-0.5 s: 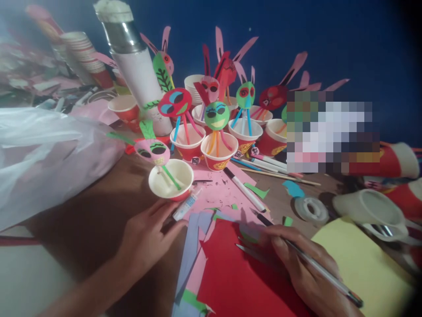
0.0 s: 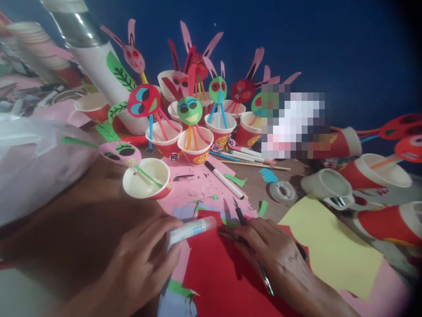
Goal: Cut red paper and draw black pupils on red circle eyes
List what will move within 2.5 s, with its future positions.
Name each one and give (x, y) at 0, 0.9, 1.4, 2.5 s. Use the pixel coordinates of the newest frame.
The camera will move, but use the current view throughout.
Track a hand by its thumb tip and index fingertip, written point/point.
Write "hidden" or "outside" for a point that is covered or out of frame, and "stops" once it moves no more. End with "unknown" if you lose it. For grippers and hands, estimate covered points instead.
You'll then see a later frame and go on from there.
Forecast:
black ballpoint pen: (254, 249) (280, 242) (262, 212) (251, 233)
small clear glue bottle: (191, 230) (222, 224) (220, 213) (209, 221)
left hand: (172, 241)/(180, 231) (219, 224)/(227, 220) (219, 220)/(224, 210) (205, 226)/(218, 202)
right hand: (244, 242)/(234, 235) (256, 235)/(250, 223) (241, 207)/(237, 200) (235, 228)/(226, 228)

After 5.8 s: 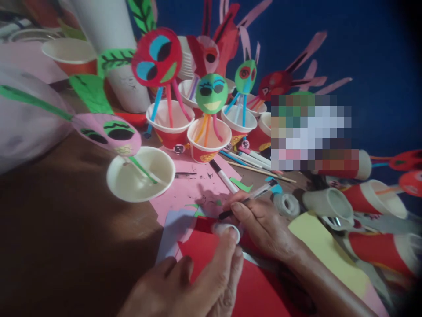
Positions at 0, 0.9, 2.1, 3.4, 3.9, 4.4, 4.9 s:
black ballpoint pen: (248, 199) (273, 259) outside (269, 224) (240, 196) (222, 199) (222, 196)
small clear glue bottle: (226, 232) (239, 239) (238, 240) (230, 239) stops
left hand: (205, 291)/(229, 260) (225, 295)/(249, 257) (227, 299)/(245, 259) (225, 304)/(249, 275) (228, 278)/(234, 244) (234, 274)/(233, 240) (233, 287)/(237, 245)
right hand: (233, 204)/(228, 219) (249, 256)/(239, 253) (239, 285)/(229, 276) (246, 224)/(236, 223) (225, 207)/(230, 224) (209, 212)/(219, 230) (210, 207)/(215, 225)

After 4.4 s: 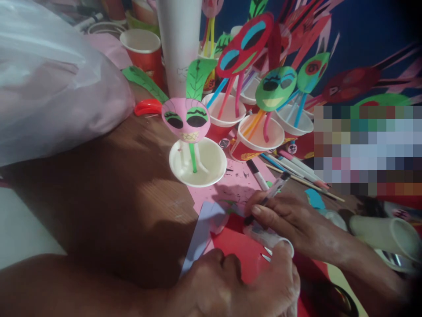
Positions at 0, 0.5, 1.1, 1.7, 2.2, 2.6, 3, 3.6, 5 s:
black ballpoint pen: (267, 199) (267, 196) (362, 224) (369, 301) (315, 250) (312, 213) (400, 258) outside outside
small clear glue bottle: (272, 241) (271, 240) (271, 238) (246, 244) (201, 208) (184, 205) (231, 212) (256, 192) (279, 214)
left hand: (281, 276)/(280, 243) (278, 287)/(283, 249) (266, 301)/(290, 277) (250, 251)/(270, 241) (189, 227)/(210, 209) (169, 223)/(188, 204) (218, 227)/(238, 212) (246, 198)/(258, 193) (277, 223)/(289, 212)
right hand: (253, 209)/(258, 229) (254, 204)/(253, 222) (334, 219)/(307, 219) (346, 275)/(337, 257) (337, 256)/(324, 225) (327, 219)/(312, 201) (385, 244)/(376, 225) outside/(411, 239) (401, 271)/(385, 259)

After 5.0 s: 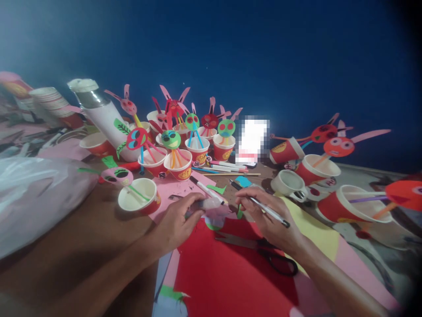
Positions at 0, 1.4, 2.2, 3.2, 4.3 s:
black ballpoint pen: (260, 204) (242, 174) (246, 214) (232, 227) (267, 225)
small clear glue bottle: (208, 204) (232, 174) stops
pen cap: (175, 197) hidden (191, 211) (197, 222) hidden
left hand: (201, 210)/(206, 200) (173, 207)/(183, 205) (194, 215)/(201, 208) (193, 221)/(202, 222) (183, 219)/(189, 215)
right hand: (244, 201)/(236, 199) (236, 174)/(232, 166) (236, 206)/(234, 213) (217, 223)/(216, 228) (278, 228)/(256, 221)

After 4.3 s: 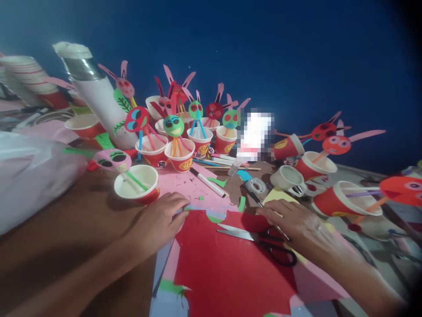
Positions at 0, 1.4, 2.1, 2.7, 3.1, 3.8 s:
black ballpoint pen: (269, 217) (261, 209) stops
black-handled scissors: (255, 238) (245, 235) (255, 291) hidden hidden (238, 242)
left hand: (185, 210)/(190, 207) (184, 199)/(184, 203) (190, 205)/(195, 211) (196, 210)/(198, 213) (196, 211)/(195, 215) (196, 222)/(195, 223)
right hand: (280, 220)/(259, 213) (253, 232)/(241, 234) (254, 270)/(241, 292) unknown

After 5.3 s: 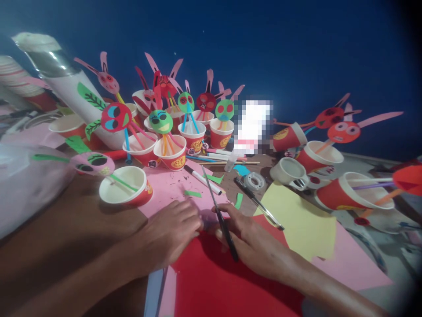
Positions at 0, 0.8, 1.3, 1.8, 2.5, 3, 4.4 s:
black-handled scissors: (222, 220) (219, 221) (251, 218) (246, 229) (232, 233) (231, 235) (224, 232)
red paper sheet: (231, 280) (230, 281) (219, 277) (218, 273) (207, 276) (203, 277) (212, 277)
left hand: (197, 229)/(199, 234) (194, 235)/(204, 223) (187, 216)/(190, 219) (188, 213)/(190, 220) (191, 211)/(194, 218) (193, 211)/(193, 218) (196, 205)/(193, 211)
right hand: (221, 229)/(211, 216) (219, 230)/(211, 218) (262, 246)/(242, 204) (270, 233)/(242, 228) (260, 236)/(233, 238) (252, 240)/(238, 245) (238, 244)/(228, 238)

